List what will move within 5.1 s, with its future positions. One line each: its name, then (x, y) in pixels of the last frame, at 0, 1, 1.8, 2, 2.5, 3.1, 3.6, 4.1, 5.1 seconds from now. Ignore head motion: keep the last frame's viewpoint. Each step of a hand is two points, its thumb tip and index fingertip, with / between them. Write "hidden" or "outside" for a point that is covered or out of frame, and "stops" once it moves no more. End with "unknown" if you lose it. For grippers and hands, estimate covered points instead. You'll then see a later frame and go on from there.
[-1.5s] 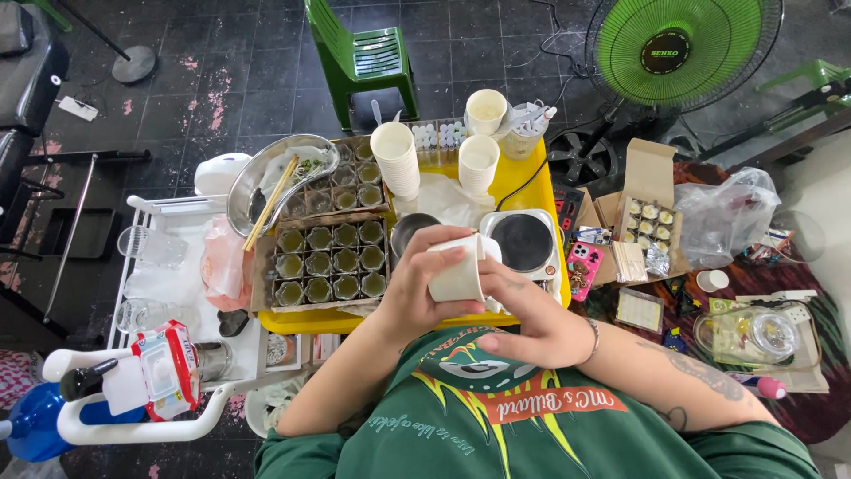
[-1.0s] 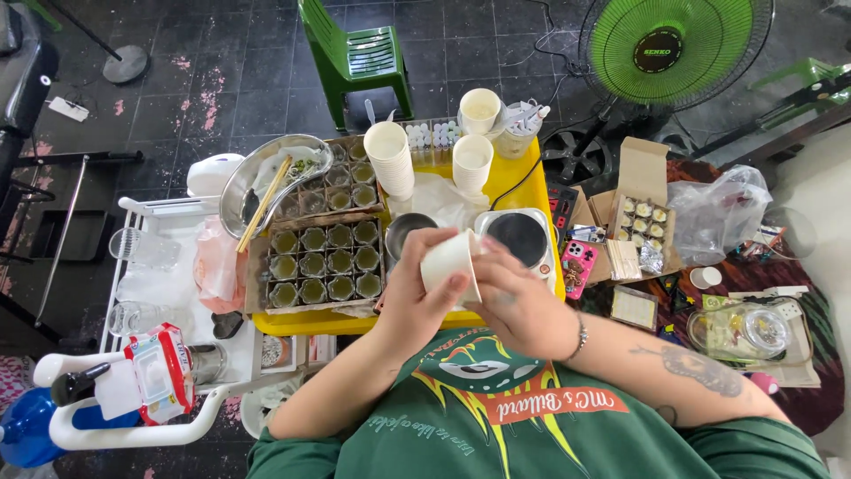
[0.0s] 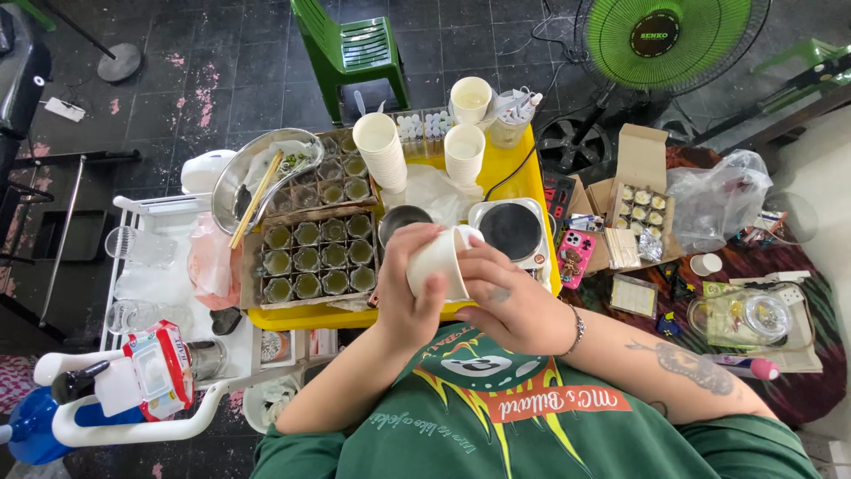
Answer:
white cup: (440, 265) (444, 255) (405, 255) (421, 273) (419, 250) (429, 270) (415, 220) (395, 127) (393, 136)
crumpled white tissue: hidden hidden hidden hidden hidden hidden hidden (547, 284) (528, 297)
left hand: (434, 267)/(430, 230) (465, 294)/(446, 244) (403, 258)/(428, 229) (416, 236)/(439, 272) (422, 267)/(433, 231) (421, 248)/(450, 255) (410, 256)/(414, 187) (418, 151)/(391, 130) (475, 173)/(469, 172)
right hand: (461, 320)/(444, 290) (474, 288)/(459, 276) (441, 297)/(428, 286) (459, 288)/(425, 282) (446, 292)/(431, 278) (443, 310)/(440, 298) (515, 290)/(515, 287) (538, 290)/(541, 282) (513, 303)/(515, 297)

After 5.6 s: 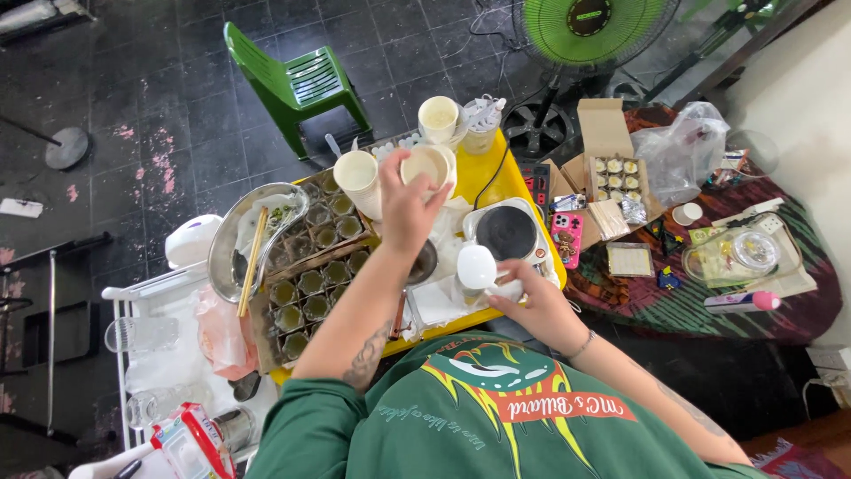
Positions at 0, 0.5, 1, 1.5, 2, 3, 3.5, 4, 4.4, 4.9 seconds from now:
white cup: (427, 170) (445, 224) (463, 224) (436, 230) (465, 302) (453, 316) (444, 303) (449, 313) (443, 294) (453, 297)
crumpled white tissue: (507, 287) (516, 276) (525, 263) (535, 250) hidden hidden hidden hidden hidden hidden
left hand: (451, 189)/(433, 191) (447, 240)/(445, 206) (461, 237)/(464, 208) (452, 250)/(421, 198) (481, 323)/(484, 264) (458, 308)/(467, 274) (476, 316)/(445, 271) (438, 268)/(466, 276) (458, 330)/(431, 260) (422, 262)/(459, 270)
right hand: (491, 302)/(499, 270) (460, 302)/(465, 248) (463, 304)/(473, 266) (536, 272)/(546, 230) (491, 305)/(485, 303) (504, 342)/(484, 337) (519, 368)/(464, 308) (492, 321)/(466, 307) (470, 308)/(465, 303) (472, 331)/(445, 306)

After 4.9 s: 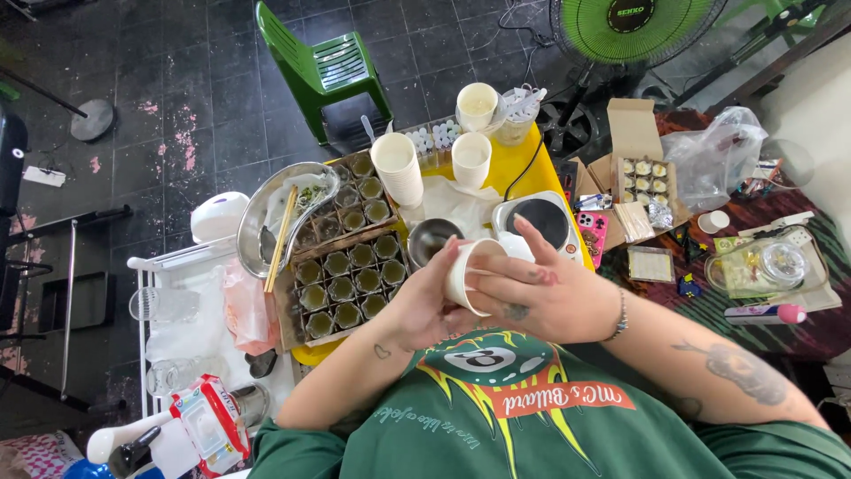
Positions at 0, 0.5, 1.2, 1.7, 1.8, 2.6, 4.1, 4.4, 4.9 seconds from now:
white cup: (475, 275) (462, 255) (463, 259) (484, 284) (502, 290) (488, 253) (381, 148) stops
white cup: (471, 152) (471, 152) (471, 152) (471, 152) (471, 152) (471, 152) (471, 152) (464, 151) (464, 133)
crumpled white tissue: hidden hidden hidden (492, 279) (491, 279) (484, 273) (587, 272) (588, 274) (571, 288)
left hand: (443, 243)/(479, 253) (466, 297)/(444, 231) (456, 284)/(452, 228) (461, 247)/(497, 286) (460, 256)/(497, 258) (489, 290)/(487, 271) (429, 173)/(419, 153) (459, 172)/(468, 162) (464, 165)/(455, 162)
right hand: (491, 312)/(465, 285) (487, 310)/(462, 287) (477, 310)/(465, 284) (531, 303)/(503, 296) (531, 301)/(524, 286) (507, 279)/(489, 268) (611, 272)/(591, 266) (610, 275)/(595, 268) (587, 286)/(570, 280)

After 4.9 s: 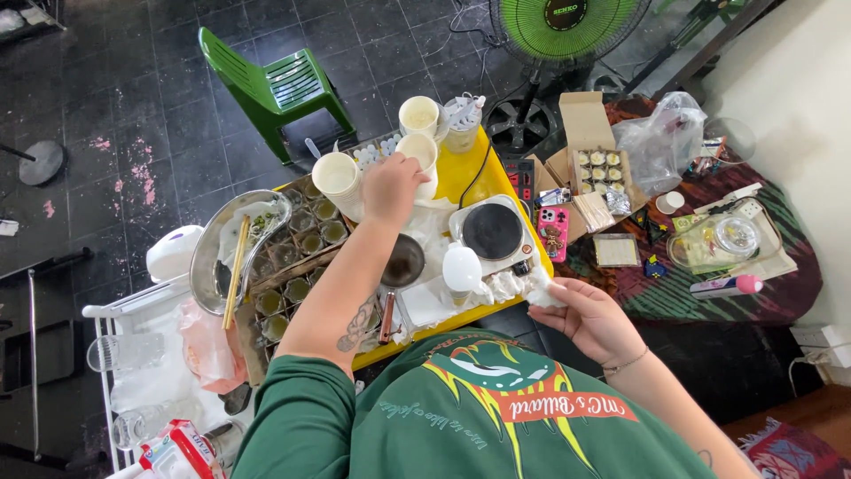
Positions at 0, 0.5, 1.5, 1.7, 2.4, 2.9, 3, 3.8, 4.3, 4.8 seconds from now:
white cup: (416, 153) (431, 219) (436, 224) (433, 220) (427, 226) (440, 293) (440, 312) (425, 334) (435, 330) (444, 342)
crumpled white tissue: (544, 290) (494, 277) hidden hidden (489, 280) (497, 276) (471, 299) hidden hidden hidden
left hand: (426, 179)/(417, 176) (436, 240)/(438, 212) (450, 238)/(438, 201) (444, 236)/(435, 197) (444, 238)/(421, 191) (459, 308)/(450, 247) (454, 320)/(463, 264) (454, 326)/(433, 274) (440, 293)/(442, 274) (458, 312)/(457, 284)
right hand: (559, 287)/(543, 282) (469, 304)/(477, 229) (449, 288)/(472, 228) (452, 295)/(458, 247) (467, 310)/(470, 225) (516, 285)/(525, 278) (493, 308)/(482, 308) (476, 312)/(469, 315) (468, 316)/(455, 311) (501, 329)/(480, 327)

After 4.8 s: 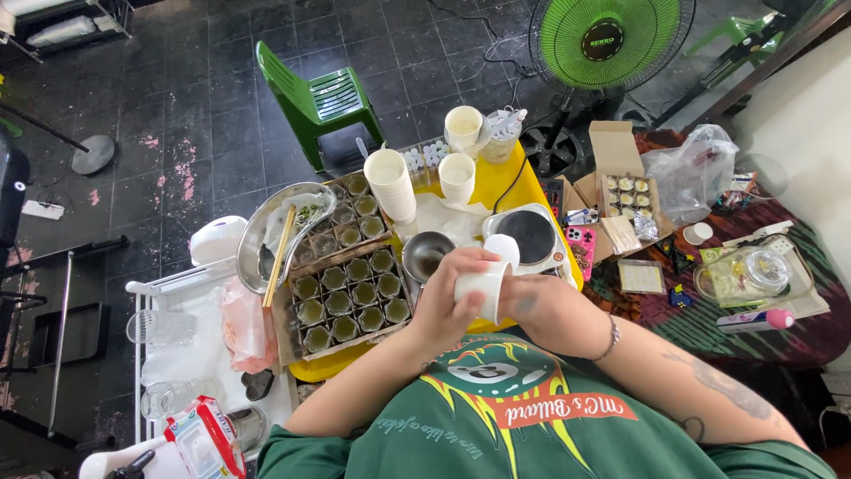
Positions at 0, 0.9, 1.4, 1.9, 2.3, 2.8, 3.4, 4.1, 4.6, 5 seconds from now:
white cup: (480, 291) (482, 279) (469, 271) (478, 282) (471, 304) (459, 283) (503, 311) (507, 273) (482, 270) (476, 287)
crumpled white tissue: hidden hidden (489, 256) (494, 331) (496, 312) (498, 292) (505, 281) (508, 290) (510, 296) (531, 270)
left hand: (483, 292)/(483, 266) (495, 300)/(480, 266) (498, 295)/(474, 278) (454, 262)/(471, 252) (465, 267)/(478, 279) (485, 309)/(454, 280) (494, 327)/(476, 304) (497, 301)/(498, 288) (476, 306)/(490, 296) (499, 324)/(485, 319)
right hand: (521, 319)/(501, 315) (502, 300)/(493, 298) (508, 279)/(489, 242) (527, 318)/(511, 321) (511, 321)/(484, 319) (504, 280)/(483, 266) (505, 304)/(515, 292) (502, 280)/(493, 247) (525, 274)/(486, 261) (534, 277)/(525, 255)

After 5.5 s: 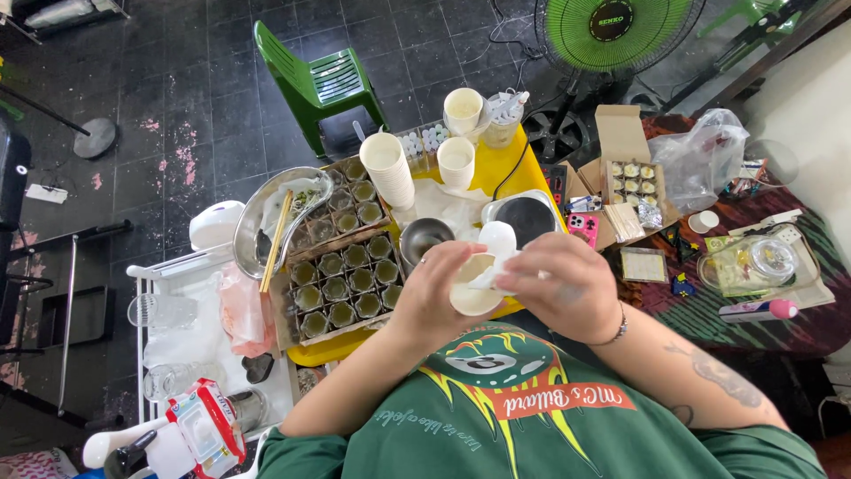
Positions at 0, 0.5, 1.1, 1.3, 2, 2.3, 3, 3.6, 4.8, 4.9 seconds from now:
white cup: (476, 285) (473, 260) (452, 230) (453, 239) (449, 234) (443, 265) (387, 170) (378, 156) stops
crumpled white tissue: (492, 273) (500, 236) (455, 262) hidden hidden hidden (537, 247) (582, 255) (578, 272) (573, 270)
left hand: (497, 306)/(473, 244) (477, 265)/(492, 255) (463, 236)/(429, 239) (471, 256)/(420, 198) (459, 258)/(434, 209) (417, 232)/(449, 256) (413, 203)/(365, 142) (420, 175)/(397, 127) (453, 176)/(470, 137) (457, 176)/(474, 136)
right hand: (512, 286)/(500, 280) (506, 288)/(475, 270) (443, 279)/(431, 242) (456, 287)/(437, 262) (475, 266)/(467, 242) (474, 291)/(440, 283) (562, 254)/(553, 246) (591, 259)/(586, 245) (584, 276)/(576, 262) (580, 275)/(573, 260)

